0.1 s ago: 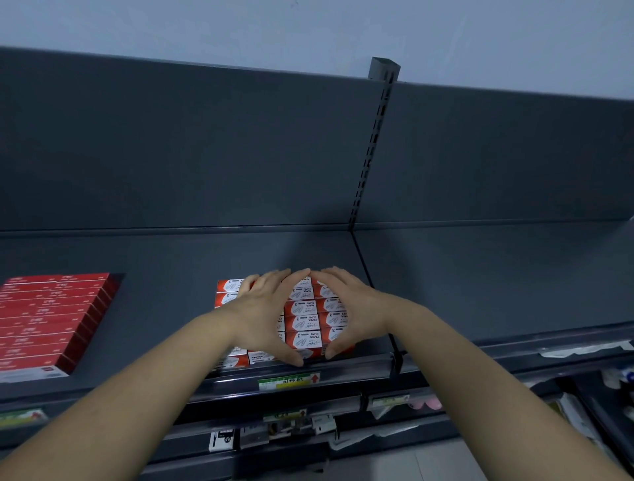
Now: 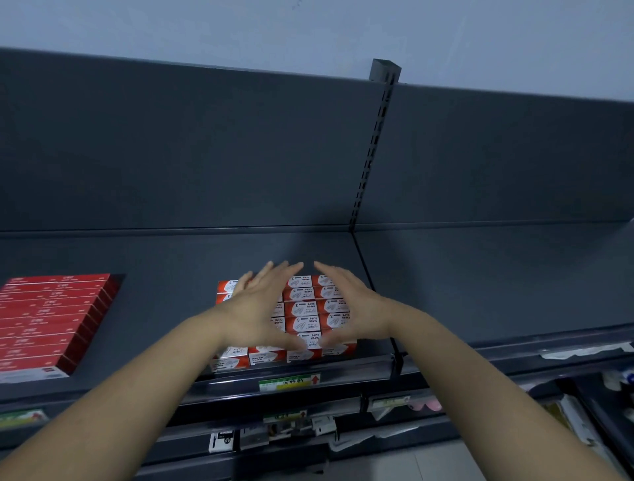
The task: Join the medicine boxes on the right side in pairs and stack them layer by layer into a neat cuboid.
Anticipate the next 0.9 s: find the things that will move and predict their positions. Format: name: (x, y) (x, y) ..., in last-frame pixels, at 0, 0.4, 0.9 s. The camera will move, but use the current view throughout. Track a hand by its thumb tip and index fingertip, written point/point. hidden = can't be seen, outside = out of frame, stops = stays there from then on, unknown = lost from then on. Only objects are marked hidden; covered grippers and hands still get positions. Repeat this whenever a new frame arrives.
left hand: (309, 345)/(303, 261) (187, 272)/(208, 269) (210, 279)/(223, 273)
right hand: (317, 343)/(315, 261) (345, 262)/(345, 265) (340, 273)/(321, 293)

